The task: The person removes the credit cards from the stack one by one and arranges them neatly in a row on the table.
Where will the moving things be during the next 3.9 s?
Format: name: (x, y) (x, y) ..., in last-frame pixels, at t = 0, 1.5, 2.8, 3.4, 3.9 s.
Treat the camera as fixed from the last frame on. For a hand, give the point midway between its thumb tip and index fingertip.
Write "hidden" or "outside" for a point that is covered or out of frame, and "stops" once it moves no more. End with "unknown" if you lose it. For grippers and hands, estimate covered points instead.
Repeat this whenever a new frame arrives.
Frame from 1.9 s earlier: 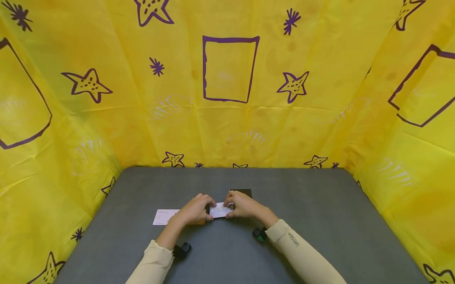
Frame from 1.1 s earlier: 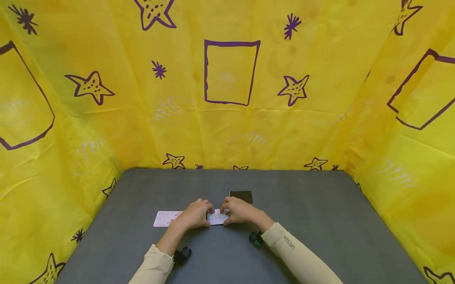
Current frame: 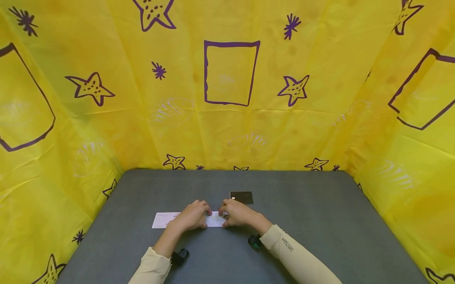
left hand: (206, 223) (230, 199) (236, 201) stops
right hand: (219, 224) (240, 200) stops

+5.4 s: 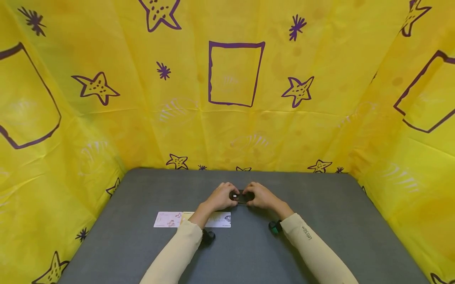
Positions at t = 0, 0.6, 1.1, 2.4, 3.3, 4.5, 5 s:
black credit card: (242, 196) (242, 197) (241, 197) (240, 204) (242, 213) (244, 219) (243, 219)
left hand: (236, 200) (236, 201) (234, 202) (232, 209) (232, 218) (233, 224) (232, 225)
right hand: (242, 201) (242, 201) (243, 202) (243, 208) (246, 218) (248, 224) (247, 225)

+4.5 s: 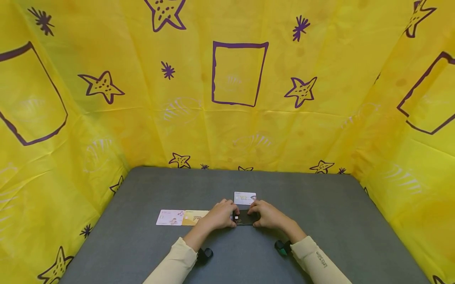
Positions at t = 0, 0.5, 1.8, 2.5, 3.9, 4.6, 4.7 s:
left hand: (235, 223) (234, 224) (235, 202) stops
right hand: (249, 223) (248, 224) (251, 204) (248, 199) stops

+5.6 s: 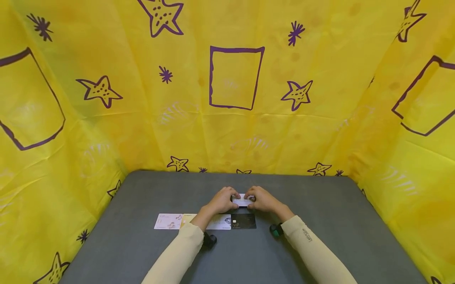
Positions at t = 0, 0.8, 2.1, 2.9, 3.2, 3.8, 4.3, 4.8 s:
white patterned credit card: (243, 200) (247, 200) (261, 208) (265, 215) (265, 217) (266, 219) stops
left hand: (237, 205) (242, 205) (255, 214) (257, 221) (258, 224) (258, 226) (258, 226) (250, 216)
right hand: (244, 205) (250, 205) (264, 214) (269, 220) (269, 223) (270, 225) (268, 224) (265, 213)

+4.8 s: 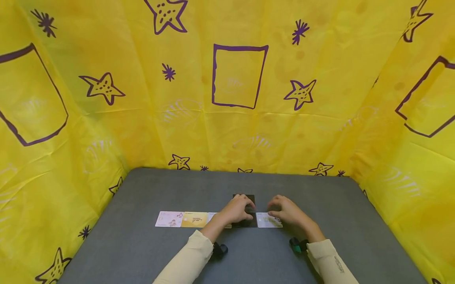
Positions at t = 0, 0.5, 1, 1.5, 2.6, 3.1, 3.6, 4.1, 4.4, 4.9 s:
black credit card: (247, 198) (247, 198) (247, 198) (243, 201) (242, 201) (243, 200) (246, 199) (253, 198) (258, 200) (267, 205)
left hand: (252, 215) (242, 206) (235, 201) (236, 203) (237, 204) (238, 202) (239, 202) (246, 204) (250, 205) (262, 210)
right hand: (266, 213) (258, 204) (251, 200) (244, 203) (241, 206) (241, 203) (245, 202) (253, 203) (258, 204) (269, 209)

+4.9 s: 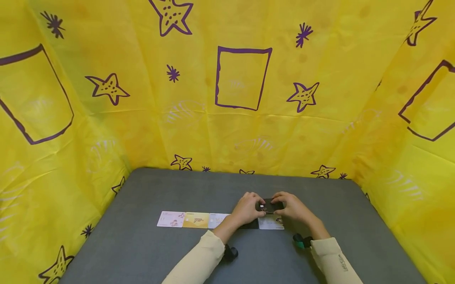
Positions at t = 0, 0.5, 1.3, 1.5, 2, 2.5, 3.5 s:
black credit card: (269, 206) (278, 210) (291, 214) (294, 216) (295, 220) stops
left hand: (264, 211) (271, 215) (282, 220) (285, 222) (287, 225) stops
right hand: (271, 210) (278, 214) (292, 219) (294, 221) (296, 225) stops

